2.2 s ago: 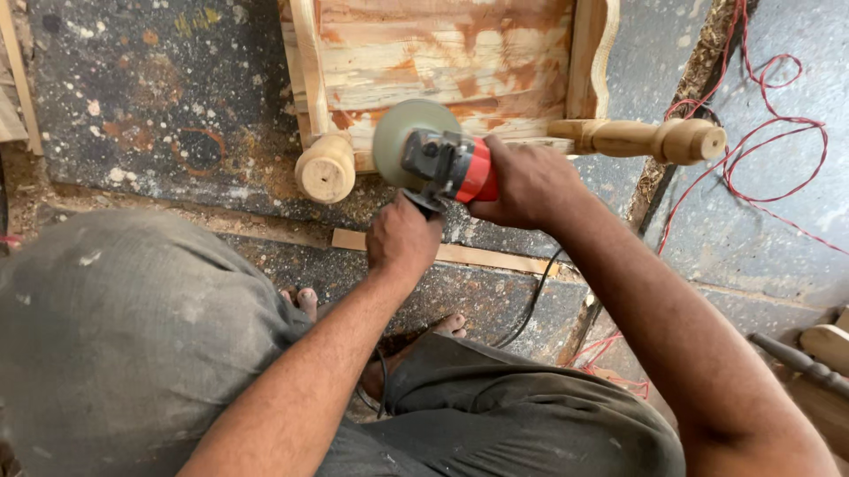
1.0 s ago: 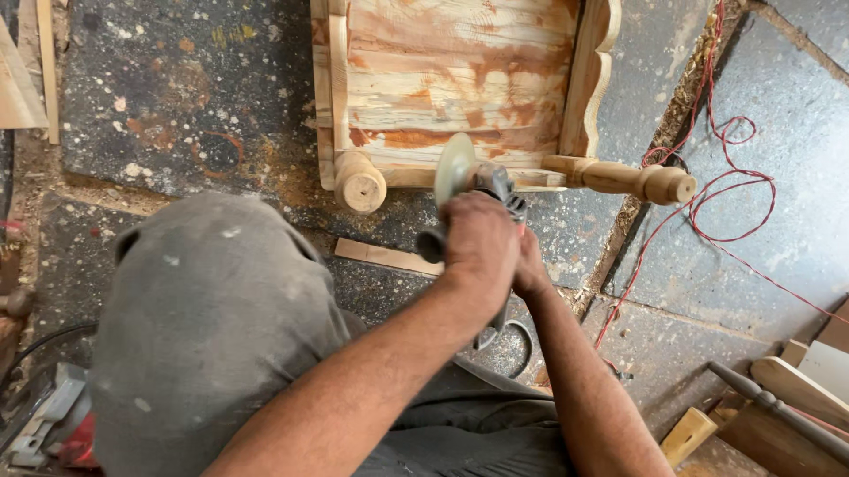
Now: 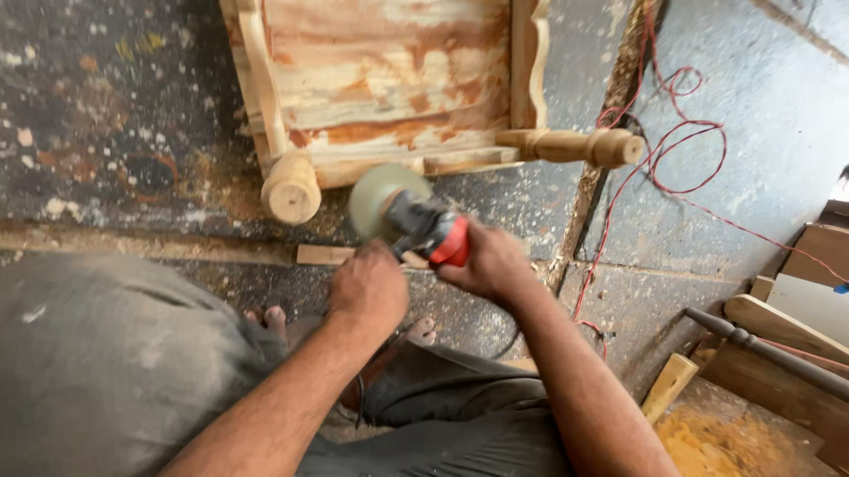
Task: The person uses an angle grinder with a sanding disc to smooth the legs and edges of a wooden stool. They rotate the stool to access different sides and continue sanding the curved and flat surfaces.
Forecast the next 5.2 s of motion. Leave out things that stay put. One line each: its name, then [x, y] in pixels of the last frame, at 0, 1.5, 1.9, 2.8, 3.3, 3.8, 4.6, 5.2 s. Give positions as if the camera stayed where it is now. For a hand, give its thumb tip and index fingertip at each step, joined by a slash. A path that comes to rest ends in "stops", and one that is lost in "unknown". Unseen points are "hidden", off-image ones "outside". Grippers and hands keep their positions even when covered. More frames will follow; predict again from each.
red angle grinder with sanding disc: [424, 228] [477, 221] [509, 236] [490, 208] [492, 184] [483, 236] [515, 142] [531, 125]
left hand: [387, 270]/[377, 258] [448, 249]/[431, 232] [470, 235]/[465, 233] [448, 208]/[437, 202] [450, 192]/[444, 185] [450, 244]/[441, 235] [469, 118]/[462, 105] [480, 112]/[471, 95]
right hand: [441, 272]/[460, 231] [488, 263]/[516, 214] [512, 262]/[541, 230] [476, 243]/[500, 226] [474, 225]/[497, 212] [470, 272]/[485, 247] [494, 181]/[534, 171] [515, 161]/[549, 159]

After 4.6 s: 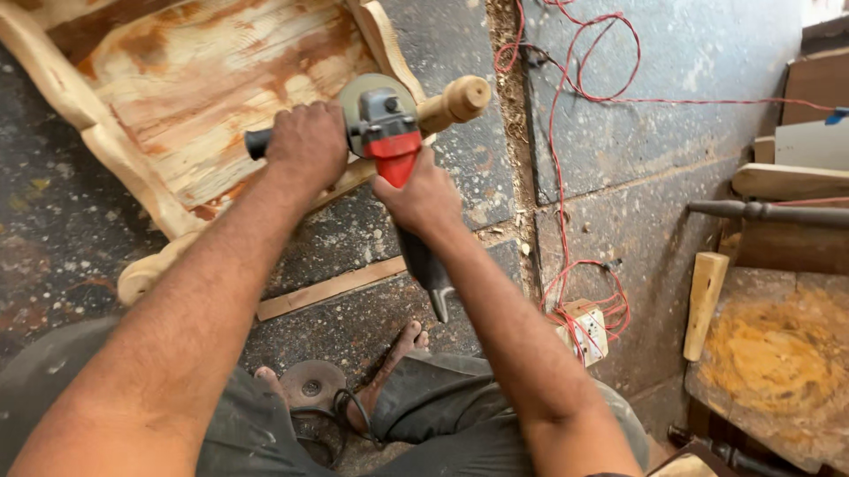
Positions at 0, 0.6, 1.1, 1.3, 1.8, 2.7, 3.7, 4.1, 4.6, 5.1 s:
red angle grinder with sanding disc: [389, 135] [397, 113] [440, 215] [460, 215] [494, 227] [510, 179] [338, 316] [155, 406] [119, 393] [45, 347]
left hand: [334, 131]/[326, 122] [344, 121]/[332, 109] [405, 237]/[383, 227] [418, 243]/[403, 226] [451, 239]/[441, 229] [475, 198]/[467, 188] [309, 352]/[291, 352] [150, 443]/[133, 430] [97, 429]/[82, 414] outside
right hand: [380, 182]/[423, 154] [387, 156]/[431, 138] [450, 257]/[470, 210] [469, 259]/[485, 218] [499, 258]/[516, 220] [501, 209]/[516, 186] [347, 350]/[352, 301] [184, 436]/[178, 366] [121, 440]/[150, 362] [3, 403]/[83, 341]

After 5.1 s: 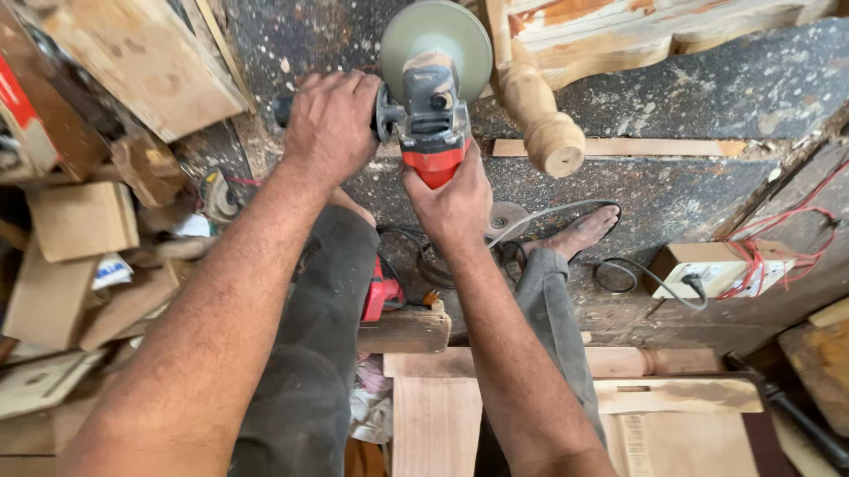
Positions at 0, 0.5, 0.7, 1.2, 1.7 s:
red angle grinder with sanding disc: [432, 122] [388, 117] [432, 89] [468, 5] outside
left hand: [359, 111]/[369, 76] [330, 113]/[337, 82] [373, 53]/[384, 29] outside outside
right hand: [408, 164]/[464, 133] [362, 177]/[439, 141] [403, 130]/[488, 102] [432, 33]/[525, 8] [424, 38]/[518, 16]

